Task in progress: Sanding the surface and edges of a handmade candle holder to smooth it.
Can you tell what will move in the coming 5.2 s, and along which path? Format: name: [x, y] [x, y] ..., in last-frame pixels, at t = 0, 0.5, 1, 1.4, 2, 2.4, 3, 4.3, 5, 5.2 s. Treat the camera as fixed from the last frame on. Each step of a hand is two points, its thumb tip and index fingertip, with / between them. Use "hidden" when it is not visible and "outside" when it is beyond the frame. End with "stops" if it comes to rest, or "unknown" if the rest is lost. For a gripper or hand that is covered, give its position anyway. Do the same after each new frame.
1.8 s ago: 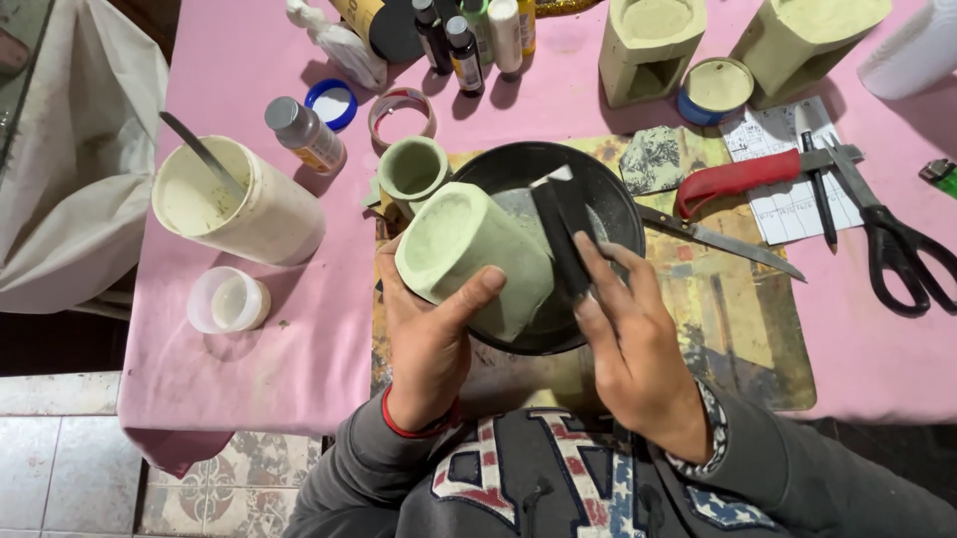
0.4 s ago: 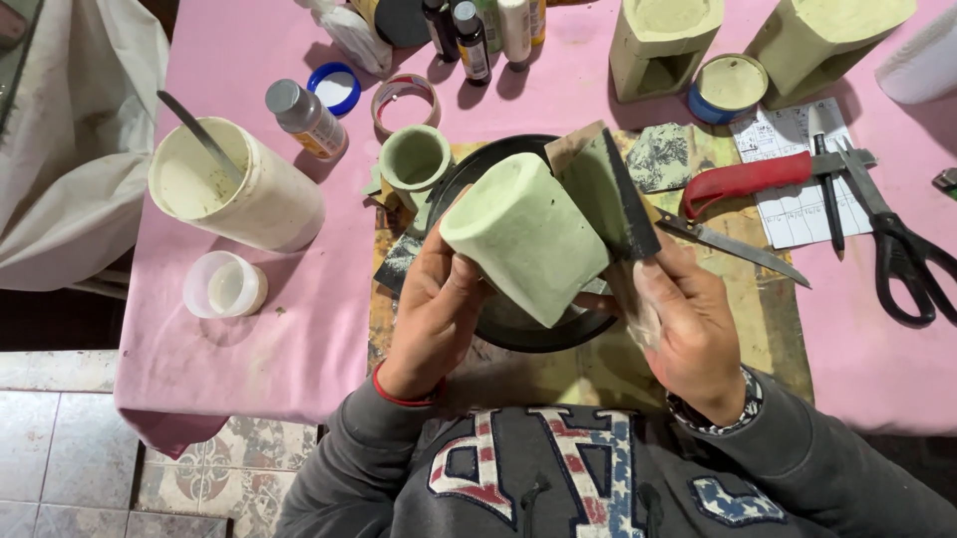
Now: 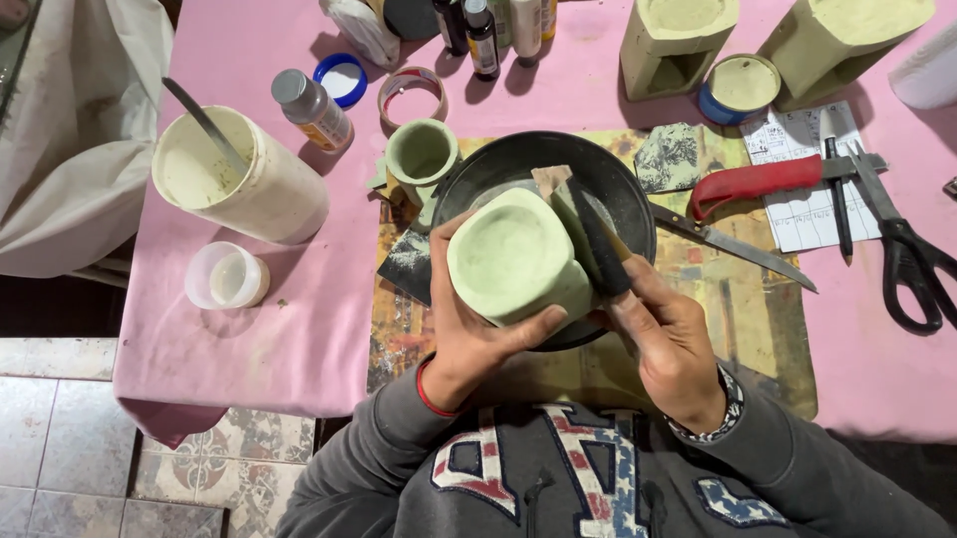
pale green candle holder: [517, 262] [503, 257] [519, 260] [521, 269] [527, 272] [512, 261] [537, 290] [527, 297] [518, 266] [547, 302]
sanding block wrapped in black sandpaper: [586, 242] [587, 268] [590, 242] [592, 245] [621, 248] [595, 275] [592, 245] [591, 248] [602, 274] [580, 234]
left hand: [557, 314]/[485, 215] [564, 290]/[459, 224] [570, 309]/[493, 229] [562, 317]/[507, 235] [555, 337]/[495, 225] [560, 316]/[479, 217] [550, 347]/[512, 235] [517, 357]/[514, 234] [546, 314]/[473, 213] [558, 353]/[508, 245]
right hand: [625, 298]/[597, 270] [614, 344]/[604, 282] [614, 314]/[607, 252] [606, 329]/[596, 267] [674, 306]/[643, 257] [637, 337]/[607, 280] [639, 307]/[602, 262] [653, 293]/[605, 260] [630, 341]/[606, 285] [633, 286]/[593, 245]

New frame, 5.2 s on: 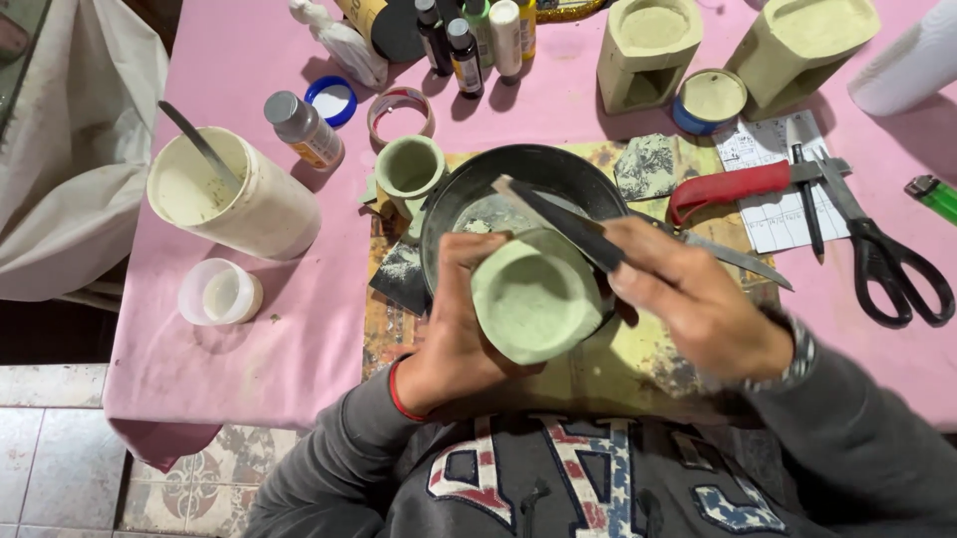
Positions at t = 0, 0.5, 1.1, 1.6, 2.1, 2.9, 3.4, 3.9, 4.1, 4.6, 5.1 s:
pale green candle holder: [535, 296] [505, 254] [484, 241] [520, 272] [529, 269] [496, 259] [518, 276] [496, 239] [521, 252] [497, 237] [479, 232]
sanding block wrapped in black sandpaper: [565, 229] [571, 233] [575, 258] [563, 216] [565, 206] [577, 243] [571, 224] [583, 260] [581, 219] [574, 239] [575, 260]
left hand: [549, 346]/[496, 241] [542, 295]/[454, 213] [531, 274]/[434, 207] [551, 323]/[475, 215] [555, 311]/[500, 215] [521, 308]/[464, 201] [533, 324]/[498, 217] [532, 292]/[459, 198] [561, 301]/[484, 219] [547, 276]/[454, 213] [524, 266]/[438, 207]
right hand: [617, 276]/[578, 239] [609, 297]/[580, 257] [600, 319]/[574, 276] [605, 266]/[570, 235] [607, 258]/[573, 231] [633, 292]/[597, 262] [629, 267]/[598, 239] [622, 324]/[589, 281] [607, 279]/[586, 243] [600, 304]/[577, 271] [611, 319]/[590, 266]

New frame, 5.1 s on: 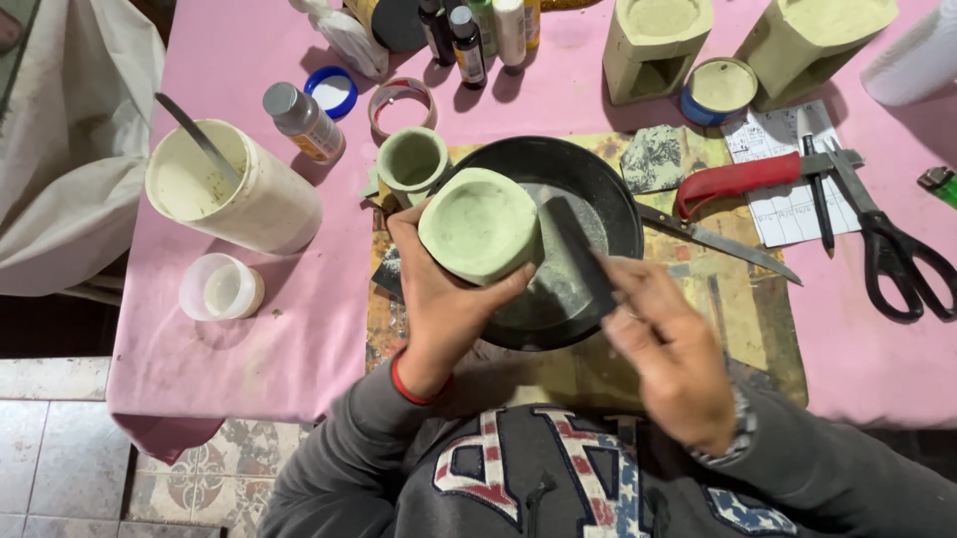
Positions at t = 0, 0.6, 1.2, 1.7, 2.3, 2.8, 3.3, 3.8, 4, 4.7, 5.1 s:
pale green candle holder: [481, 229] [502, 240] [500, 237] [512, 236] [522, 259] stops
sanding block wrapped in black sandpaper: [579, 257] [599, 243] [551, 243] [530, 255] [553, 215] [549, 220] [546, 224] [540, 238] [535, 247] [544, 232] [543, 220]
left hand: [527, 263]/[440, 203] [537, 275]/[462, 194] [544, 283]/[477, 192] [537, 282]/[494, 198] [555, 298]/[489, 205] [554, 299]/[491, 206] [549, 292]/[495, 208] [555, 299]/[491, 205] [551, 302]/[493, 209] [554, 295]/[494, 210] [551, 293]/[495, 211]
right hand: [616, 317]/[595, 263] [638, 321]/[622, 255] [589, 322]/[566, 258] [572, 335]/[543, 274] [595, 293]/[567, 227] [594, 298]/[565, 236] [593, 305]/[563, 242] [585, 322]/[555, 257] [583, 322]/[556, 261] [584, 316]/[559, 250] [586, 304]/[562, 240]

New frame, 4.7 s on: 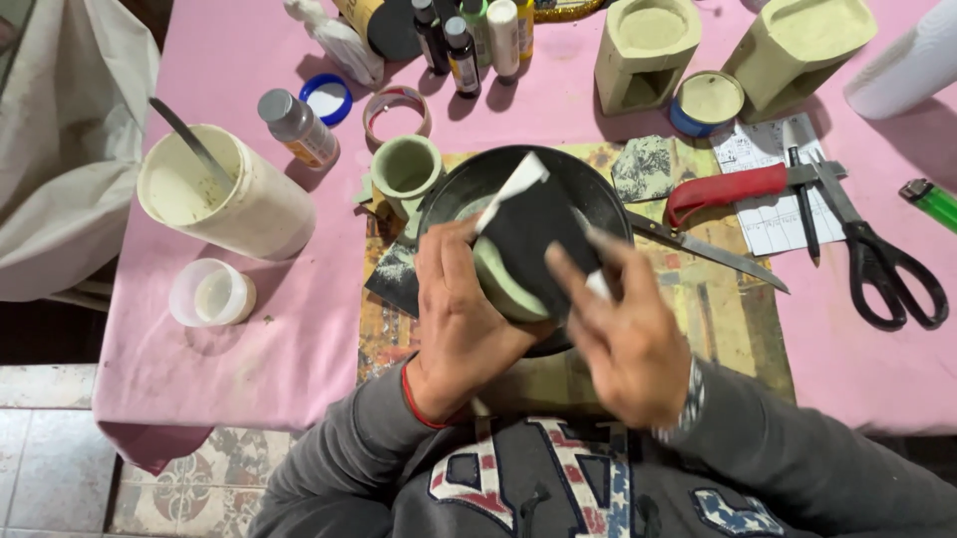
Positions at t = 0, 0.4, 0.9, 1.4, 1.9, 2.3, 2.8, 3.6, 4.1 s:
sanding block wrapped in black sandpaper: [538, 236] [537, 224] [528, 239] [604, 211] [631, 231] [639, 233] [622, 232] [574, 233] [563, 235]
left hand: [548, 299]/[488, 214] [545, 296]/[489, 215] [543, 300]/[491, 206] [553, 317]/[486, 215] [524, 317]/[492, 217] [438, 249]/[495, 232] [490, 311]/[535, 207] [501, 309]/[527, 206] [503, 311]/[526, 207]
right hand: [577, 319]/[552, 254] [580, 307]/[555, 244] [579, 324]/[545, 262] [659, 244]/[616, 221] [699, 258]/[644, 233] [707, 261]/[650, 237] [663, 285]/[638, 238] [622, 282]/[588, 233] [618, 291]/[577, 241]

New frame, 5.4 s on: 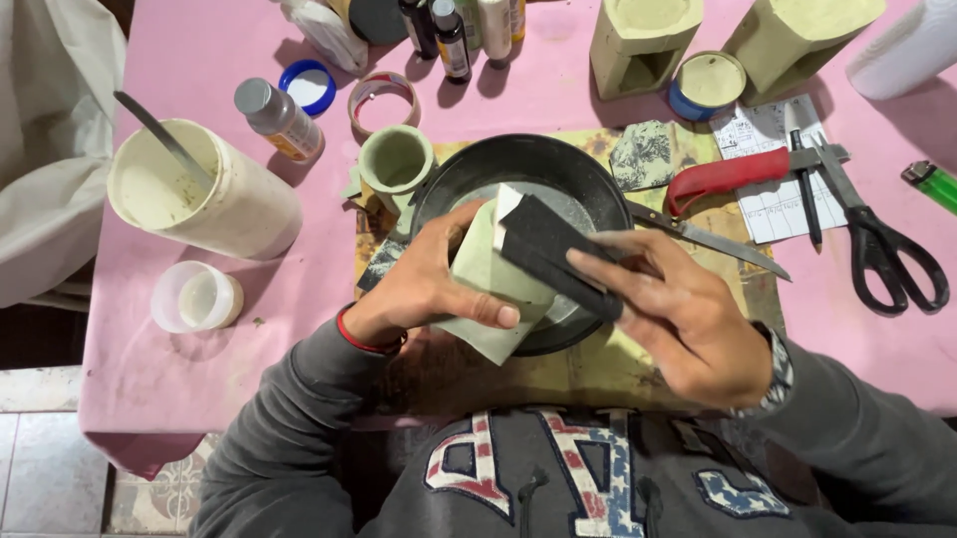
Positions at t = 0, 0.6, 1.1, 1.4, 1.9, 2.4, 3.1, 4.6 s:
pale green candle holder: [495, 281] [499, 279] [495, 279] [498, 280] [501, 270] [501, 285] [502, 283] [494, 225]
sanding block wrapped in black sandpaper: [559, 251] [561, 243] [561, 252] [560, 244] [597, 227] [560, 256] [554, 242] [623, 233]
left hand: [509, 322]/[526, 217] [510, 324]/[529, 222] [507, 324]/[527, 216] [506, 329]/[529, 218] [504, 317]/[520, 213] [515, 335]/[525, 221] [515, 326]/[525, 230] [494, 252]/[549, 195]
right hand: [628, 314]/[579, 259] [625, 303]/[580, 250] [628, 314]/[581, 261] [628, 306]/[582, 253] [663, 287]/[626, 235] [625, 315]/[581, 259] [608, 294]/[569, 245] [655, 288]/[624, 257]

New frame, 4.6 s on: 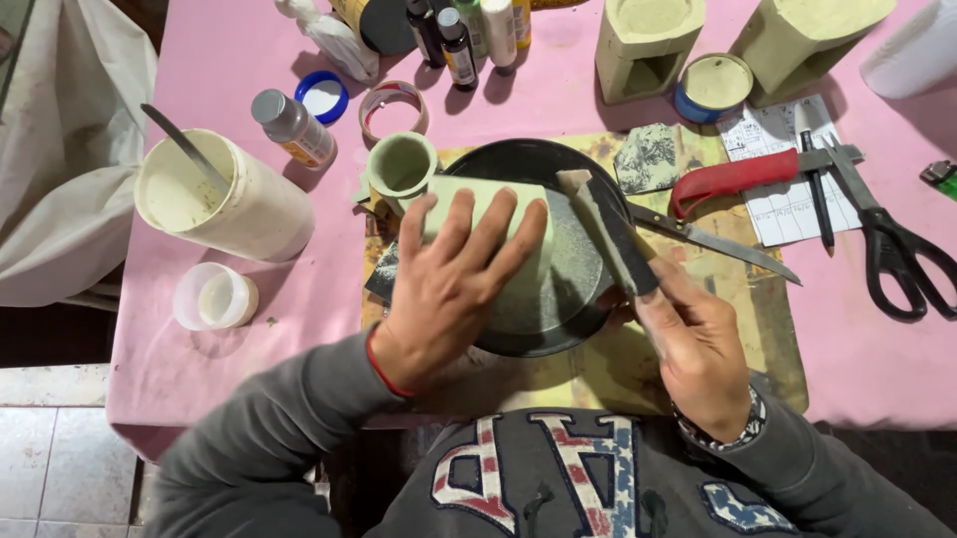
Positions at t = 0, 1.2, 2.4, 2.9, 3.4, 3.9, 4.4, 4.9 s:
pale green candle holder: [486, 232] [486, 243] [462, 238] [456, 229] [461, 236] [476, 244] [488, 279] [469, 271]
sanding block wrapped in black sandpaper: [613, 239] [615, 226] [597, 237] [613, 195] [568, 117] [573, 140] [521, 197] [532, 180]
left hand: [488, 258]/[536, 202] [490, 296]/[466, 179] [486, 300]/[437, 184] [485, 293]/[431, 174] [404, 208]/[456, 197] [439, 241]/[480, 204] [424, 240]/[475, 246] [413, 196]/[493, 211]
right hand: [644, 293]/[615, 262] [664, 267]/[639, 228] [649, 283]/[604, 247] [686, 213]/[627, 202] [639, 131]/[585, 114] [621, 187]/[585, 144] [587, 244]/[537, 220] [596, 223]/[543, 194]

